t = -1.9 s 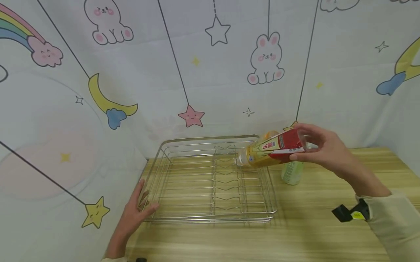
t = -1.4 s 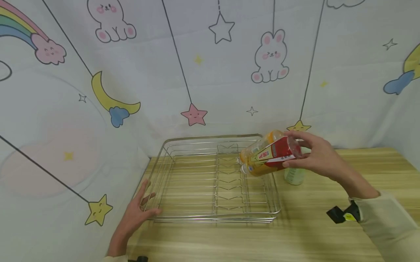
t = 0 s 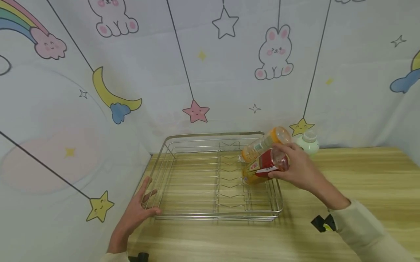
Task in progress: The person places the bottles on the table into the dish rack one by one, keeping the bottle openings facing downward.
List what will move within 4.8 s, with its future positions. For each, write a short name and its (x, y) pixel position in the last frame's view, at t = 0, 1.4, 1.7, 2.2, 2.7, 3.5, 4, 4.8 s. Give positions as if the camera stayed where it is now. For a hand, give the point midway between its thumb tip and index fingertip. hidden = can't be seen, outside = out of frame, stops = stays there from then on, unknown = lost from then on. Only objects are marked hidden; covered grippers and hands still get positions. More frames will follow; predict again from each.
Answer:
pale green bottle: (307, 149) (307, 149) (307, 149) (307, 149) (307, 149) (305, 157) (305, 156) (325, 161)
right hand: (266, 160) (305, 138) (330, 130) (319, 156) (305, 161) (294, 165) (291, 165) (303, 169)

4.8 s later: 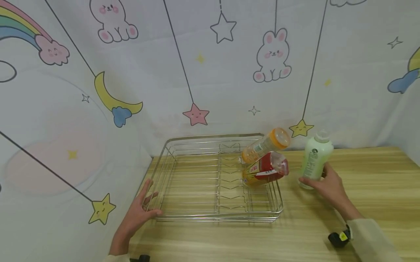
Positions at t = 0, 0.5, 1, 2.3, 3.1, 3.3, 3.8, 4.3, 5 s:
pale green bottle: (316, 160) (323, 159) (329, 159) (317, 152) (291, 163) (286, 166) (275, 171) (268, 175) (257, 181)
left hand: (155, 191) (154, 192) (154, 192) (154, 191) (154, 191) (154, 191) (153, 190) (154, 189) (168, 193)
right hand: (302, 170) (309, 169) (313, 169) (309, 167) (293, 176) (289, 178) (283, 179) (278, 180) (271, 183)

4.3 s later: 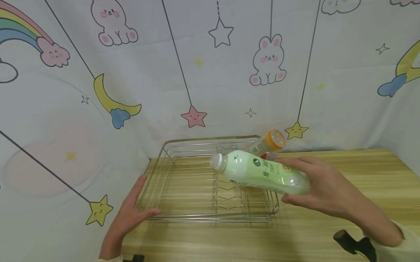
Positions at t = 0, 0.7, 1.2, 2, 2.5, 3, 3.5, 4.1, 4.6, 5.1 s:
pale green bottle: (264, 173) (254, 178) (247, 184) (237, 193) (237, 196) (236, 194) (240, 194) (235, 192) (238, 190) (257, 181)
left hand: (152, 189) (166, 193) (181, 192) (211, 195) (211, 196) (204, 197) (204, 197) (201, 196) (199, 194) (181, 188)
right hand: (273, 179) (267, 182) (261, 186) (252, 193) (251, 193) (271, 181) (271, 180) (266, 184) (270, 182) (289, 173)

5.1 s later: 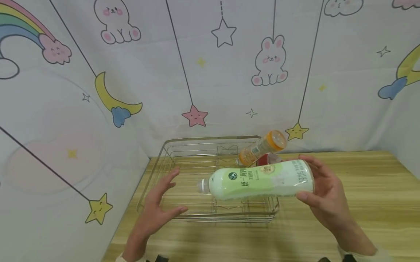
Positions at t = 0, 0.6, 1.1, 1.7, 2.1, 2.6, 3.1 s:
pale green bottle: (259, 180) (277, 174) (299, 167) (311, 166) (300, 176) (288, 184) (277, 188)
left hand: (182, 187) (163, 187) (157, 188) (152, 192) stops
right hand: (290, 173) (308, 168) (330, 160) (340, 157) (325, 166) (305, 173) (289, 177)

